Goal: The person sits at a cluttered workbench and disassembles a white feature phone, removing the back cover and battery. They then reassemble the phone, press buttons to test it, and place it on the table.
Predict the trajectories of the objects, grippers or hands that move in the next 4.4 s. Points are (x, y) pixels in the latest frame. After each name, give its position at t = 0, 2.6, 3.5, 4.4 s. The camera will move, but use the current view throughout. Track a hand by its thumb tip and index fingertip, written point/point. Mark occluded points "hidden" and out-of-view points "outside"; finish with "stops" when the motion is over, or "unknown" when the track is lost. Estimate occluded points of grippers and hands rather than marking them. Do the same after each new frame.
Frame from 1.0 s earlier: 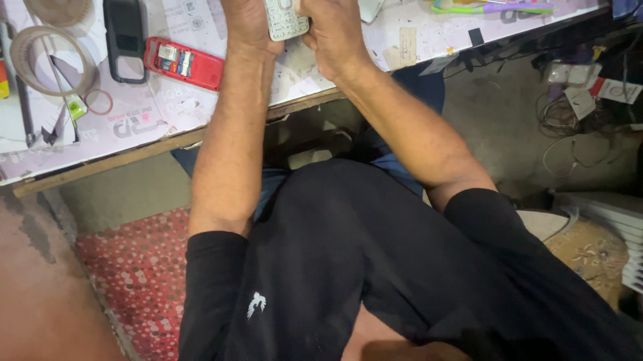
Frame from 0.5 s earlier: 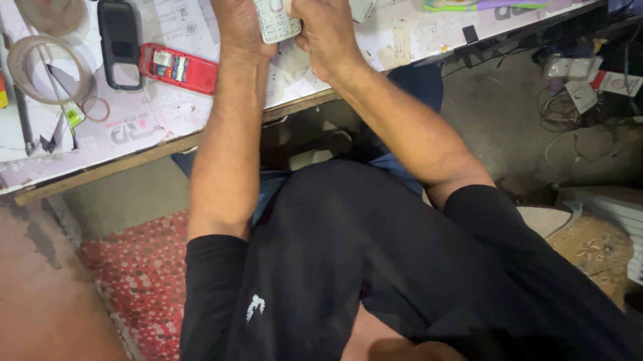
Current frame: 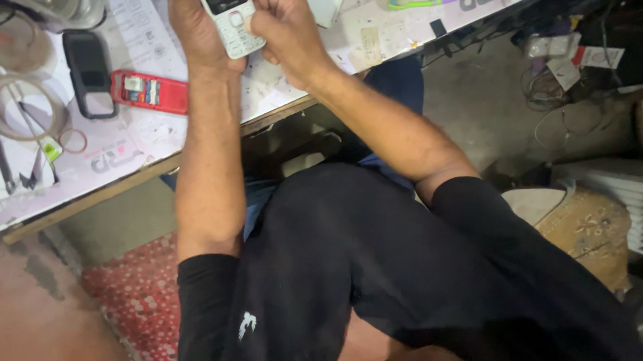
white feature phone: (232, 18) outside stops

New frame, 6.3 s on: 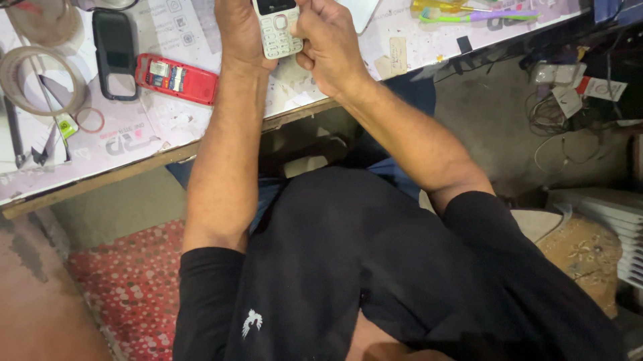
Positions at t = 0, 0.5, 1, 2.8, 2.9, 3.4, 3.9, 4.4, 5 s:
white feature phone: (278, 20) (280, 23) (274, 14) (283, 12) outside outside (270, 0) stops

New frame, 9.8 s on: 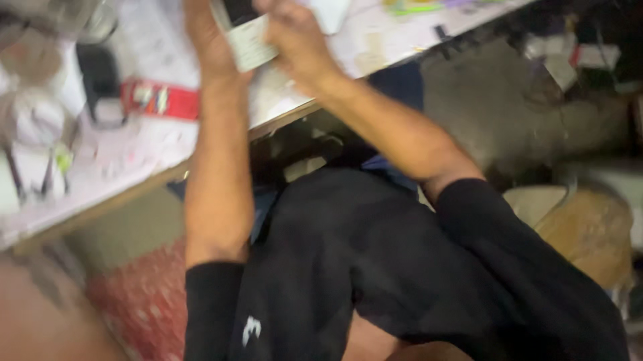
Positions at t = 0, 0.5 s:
white feature phone: (245, 26) (226, 7)
right hand: (260, 23)/(255, 17) (243, 21)/(252, 28)

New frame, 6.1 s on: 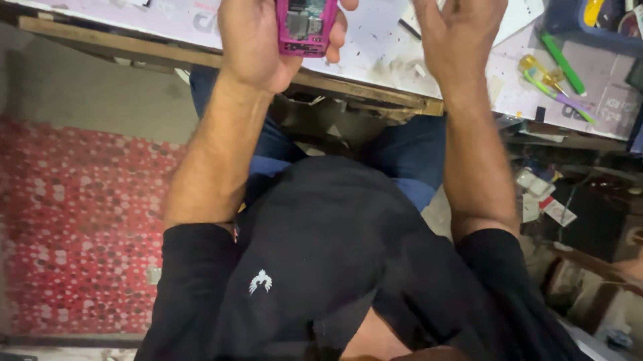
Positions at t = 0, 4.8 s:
pink phone with open back: (305, 20) (373, 28)
right hand: outside/(438, 1) (383, 12)/(381, 11)

